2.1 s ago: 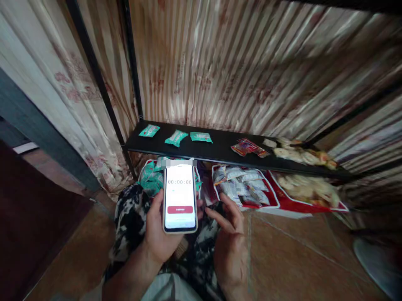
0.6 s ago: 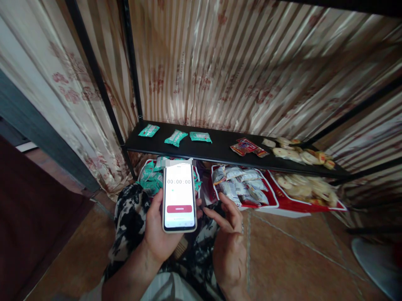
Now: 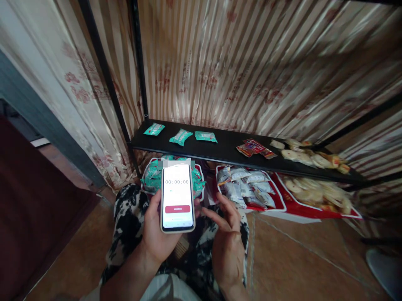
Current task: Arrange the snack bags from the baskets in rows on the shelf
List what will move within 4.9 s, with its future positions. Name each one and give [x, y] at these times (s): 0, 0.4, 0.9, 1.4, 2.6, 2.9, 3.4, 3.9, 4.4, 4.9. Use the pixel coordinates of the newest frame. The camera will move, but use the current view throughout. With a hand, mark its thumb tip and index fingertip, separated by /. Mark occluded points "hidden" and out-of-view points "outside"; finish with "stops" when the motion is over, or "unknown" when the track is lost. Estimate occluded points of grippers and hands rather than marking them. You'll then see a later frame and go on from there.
smartphone with timer display: [177, 196] [167, 200] [159, 181] [161, 166] [158, 153] [159, 146] [163, 130] [164, 124] stops
teal snack bag: [181, 136] [181, 136] [181, 136] [181, 136] [181, 136] [181, 136] [181, 136] [181, 136] [182, 132] [197, 113]
left hand: [165, 191]/[182, 183] [154, 194]/[170, 184] [149, 177]/[163, 171] [149, 161]/[166, 156] [146, 146]/[163, 143] [149, 140]/[163, 138] [156, 126]/[166, 126] [158, 121]/[167, 120] [157, 120]/[165, 119] [155, 120]/[163, 121]

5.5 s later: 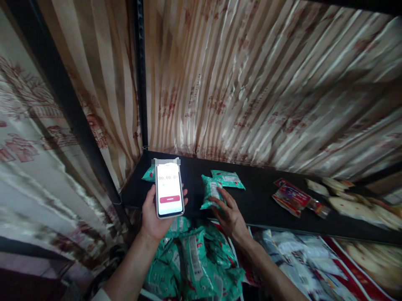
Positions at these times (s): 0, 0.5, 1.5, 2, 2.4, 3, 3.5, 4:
smartphone with timer display: [169, 189] [165, 194] [163, 189] [167, 183] [164, 185] [158, 196] [156, 214] [162, 200]
teal snack bag: [212, 192] [271, 161] [208, 205] [209, 205] [211, 205] [213, 206] [304, 229] [220, 212]
left hand: [158, 185]/[171, 178] [154, 191]/[168, 183] [152, 187]/[166, 180] [156, 180]/[170, 174] [152, 182]/[168, 176] [145, 193]/[162, 185] [143, 214]/[159, 201] [151, 197]/[165, 189]
right hand: [214, 207]/[208, 199] [250, 184]/[265, 170] [221, 220]/[208, 209] unknown

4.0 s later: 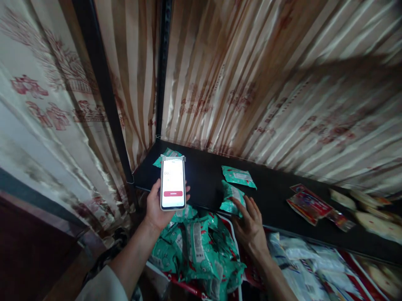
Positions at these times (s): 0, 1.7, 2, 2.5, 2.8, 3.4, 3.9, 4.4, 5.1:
smartphone with timer display: [173, 183] [255, 209] hidden hidden hidden hidden hidden hidden hidden
teal snack bag: [232, 198] [221, 182] stops
left hand: [163, 179]/[176, 174] [231, 198]/[262, 179] unknown

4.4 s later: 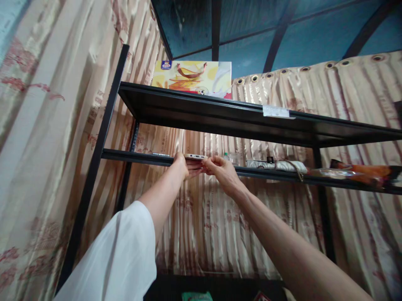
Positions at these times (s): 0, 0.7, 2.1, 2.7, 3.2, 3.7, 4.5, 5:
teal snack bag: outside outside [114, 297] [118, 277] [116, 273] [123, 255] [118, 252] [119, 247]
left hand: [184, 153]/[201, 160] [159, 173]/[168, 178] outside [111, 278]/[112, 278] [112, 269]/[110, 269] [109, 277]/[114, 272] [111, 279]/[115, 278] outside

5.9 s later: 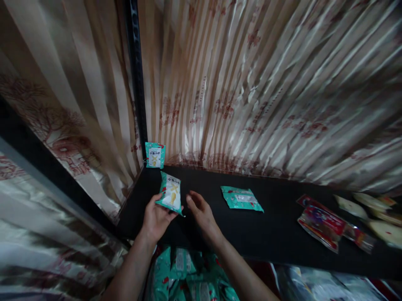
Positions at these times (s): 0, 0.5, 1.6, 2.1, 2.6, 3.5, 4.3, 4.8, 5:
teal snack bag: [170, 193] [167, 187] [154, 162] [153, 162] stops
teal snack bag: outside outside outside outside outside [183, 292] [162, 254] [160, 214] [160, 192]
left hand: [163, 194]/[169, 190] [156, 188]/[159, 184] [155, 180]/[151, 171] [155, 179]/[152, 174] [203, 245]/[205, 243] outside/[178, 300] [151, 269]/[167, 242] [143, 191]/[155, 192] [147, 183]/[149, 179]
right hand: [187, 197]/[187, 193] [170, 191]/[168, 186] [157, 170]/[160, 164] [162, 174]/[165, 166] [237, 246]/[231, 233] outside [181, 272]/[172, 240] [160, 236]/[165, 201] [156, 201]/[168, 183]

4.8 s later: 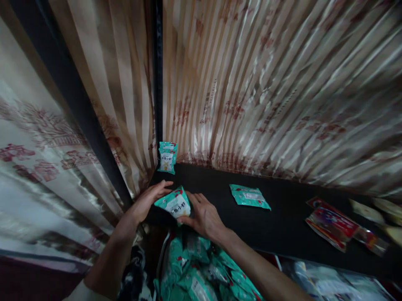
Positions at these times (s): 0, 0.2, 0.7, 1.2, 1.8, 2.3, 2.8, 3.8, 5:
teal snack bag: [175, 204] [175, 185] [169, 166] [166, 164] [164, 163] [163, 162] [163, 166] stops
left hand: [166, 182]/[173, 185] [167, 177]/[167, 174] [168, 174]/[166, 169] [166, 176]/[163, 169] [165, 176]/[161, 169] [165, 175]/[160, 169] [165, 177]/[156, 170] [170, 287]/[171, 255] [172, 239]/[168, 229]
right hand: [178, 220]/[181, 193] [173, 193]/[182, 178] [168, 172]/[176, 164] [165, 173]/[172, 164] [165, 170]/[170, 163] [164, 169]/[171, 159] [175, 178]/[179, 169] outside/[212, 285] [185, 234]/[187, 221]

